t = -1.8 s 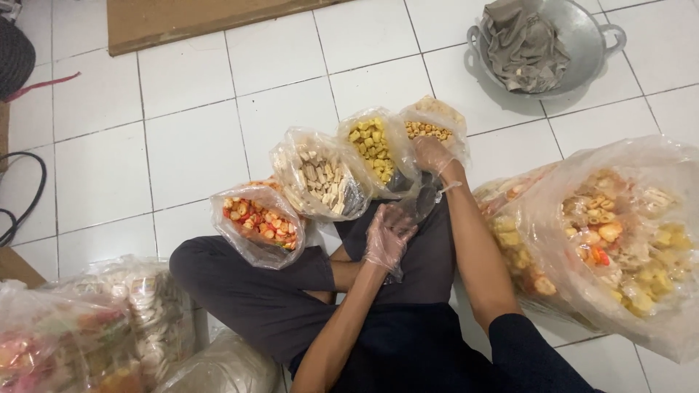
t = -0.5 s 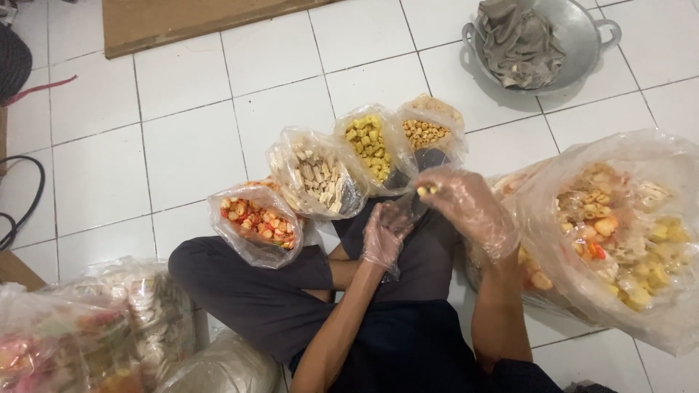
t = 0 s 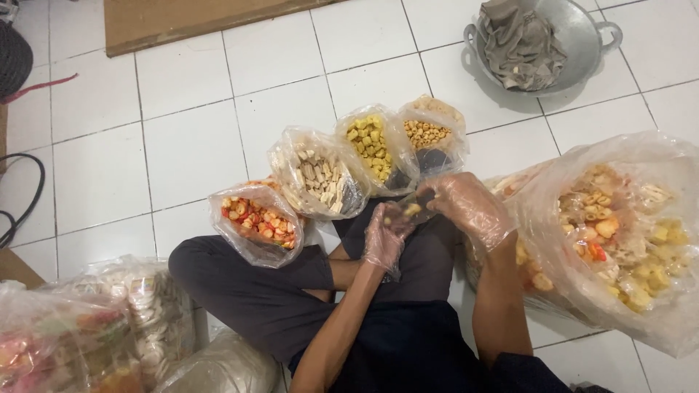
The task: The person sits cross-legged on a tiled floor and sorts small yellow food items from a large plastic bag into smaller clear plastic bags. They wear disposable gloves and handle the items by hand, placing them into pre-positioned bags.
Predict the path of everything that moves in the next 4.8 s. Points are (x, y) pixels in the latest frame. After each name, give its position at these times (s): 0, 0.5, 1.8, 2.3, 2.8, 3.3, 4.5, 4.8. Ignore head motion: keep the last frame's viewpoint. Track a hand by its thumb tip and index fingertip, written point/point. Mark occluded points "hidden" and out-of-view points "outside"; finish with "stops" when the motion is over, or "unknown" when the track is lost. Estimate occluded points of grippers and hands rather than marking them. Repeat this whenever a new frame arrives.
pinch of yellow snack pieces: (413, 209) (392, 220) hidden hidden hidden hidden hidden hidden
right hand: (428, 204)/(417, 194) (426, 204)/(420, 193) (406, 141)/(406, 134) (407, 143)/(404, 140) (407, 144)/(408, 148) (411, 142)/(409, 150) (423, 199)/(423, 186) (421, 198)/(429, 198)

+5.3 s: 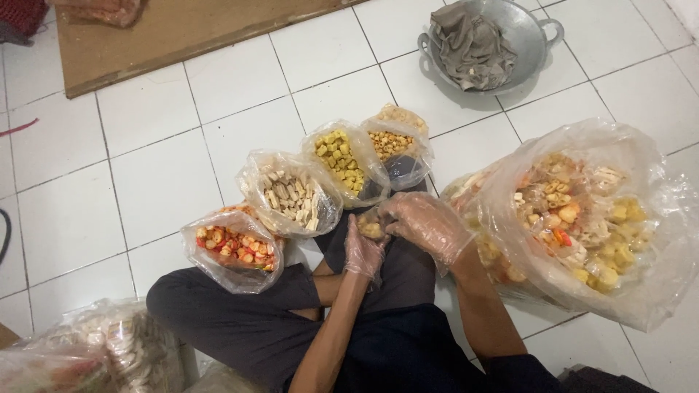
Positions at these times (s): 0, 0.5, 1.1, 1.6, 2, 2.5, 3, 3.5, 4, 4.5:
right hand: (385, 230)/(391, 218) (403, 228)/(405, 230) (386, 157)/(387, 160) (381, 156)/(382, 161) (379, 154)/(378, 155) (393, 181)/(387, 162) (379, 217)/(380, 207) (389, 234)/(395, 234) (388, 220)/(396, 230) (403, 156)/(398, 152)

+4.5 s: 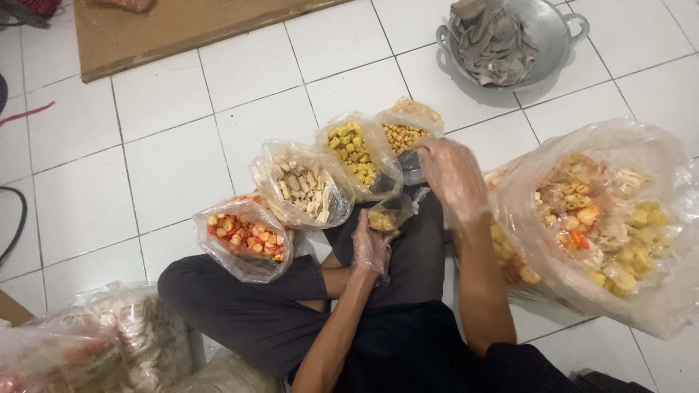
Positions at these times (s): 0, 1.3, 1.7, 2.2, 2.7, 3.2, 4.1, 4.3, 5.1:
pinch of yellow snack pieces: hidden hidden hidden hidden (402, 151) (389, 203) hidden hidden hidden
right hand: (418, 151)/(412, 148) (390, 150)/(392, 153) (399, 158)/(401, 160) (397, 161)/(397, 161) (397, 159)/(392, 148) (392, 205)/(388, 191) (399, 234)/(407, 237) (400, 236)/(404, 235) (389, 149)/(391, 145)

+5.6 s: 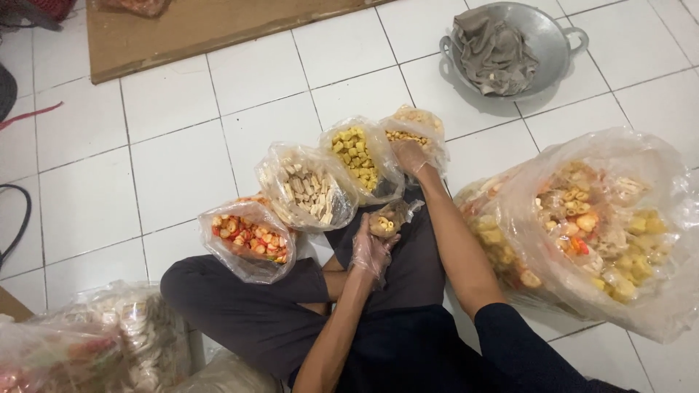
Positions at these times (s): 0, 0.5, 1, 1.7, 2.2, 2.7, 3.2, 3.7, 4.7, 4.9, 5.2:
pinch of yellow snack pieces: hidden hidden (417, 165) (404, 222) (401, 230) hidden hidden hidden hidden hidden hidden
right hand: (394, 154)/(395, 157) (391, 156)/(390, 155) (405, 171)/(405, 165) (395, 227)/(393, 219) (396, 238)/(392, 227) (404, 211)/(403, 211) (400, 157)/(391, 156) (395, 162)/(397, 158) (390, 160)/(391, 163) (390, 162)/(387, 160) (402, 155)/(400, 151)

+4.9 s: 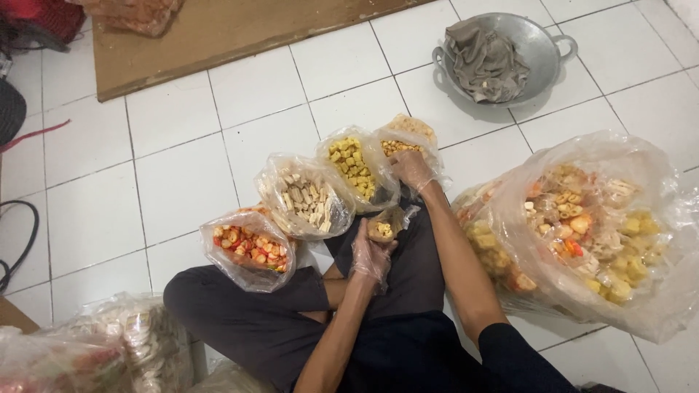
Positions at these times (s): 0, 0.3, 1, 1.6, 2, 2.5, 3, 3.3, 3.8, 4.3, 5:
pinch of yellow snack pieces: hidden hidden hidden hidden hidden hidden hidden hidden hidden (403, 169) (376, 228)
right hand: (387, 169)/(385, 168) (398, 161)/(396, 158) (399, 221)/(391, 207) (401, 175)/(401, 183) (395, 156)/(395, 157) (388, 159)/(390, 162) (386, 162)/(389, 165) (384, 166)/(384, 166) (392, 166)/(389, 158) (396, 175)/(394, 165) (390, 192)/(386, 186)

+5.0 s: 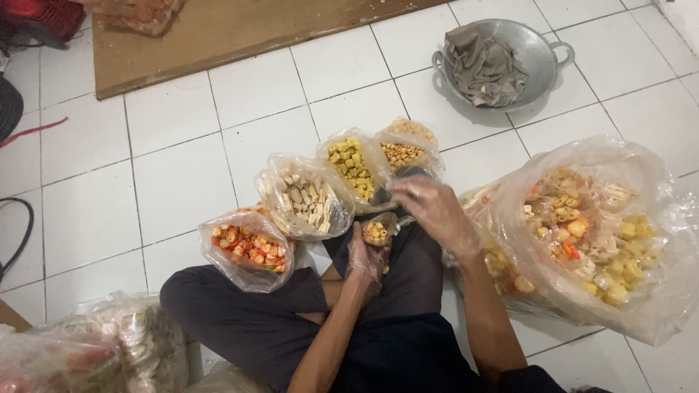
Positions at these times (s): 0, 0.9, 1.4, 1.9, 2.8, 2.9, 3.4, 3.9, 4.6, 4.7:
pinch of yellow snack pieces: hidden hidden hidden hidden (401, 167) (404, 170) (373, 228) hidden hidden hidden
right hand: (393, 196)/(389, 189) (389, 165)/(390, 167) (390, 174)/(393, 173) (381, 173)/(390, 176) (398, 174)/(396, 166) (401, 177)/(400, 168) (384, 225)/(371, 216) (388, 166)/(392, 161) (382, 176)/(386, 172) (381, 176)/(385, 173)

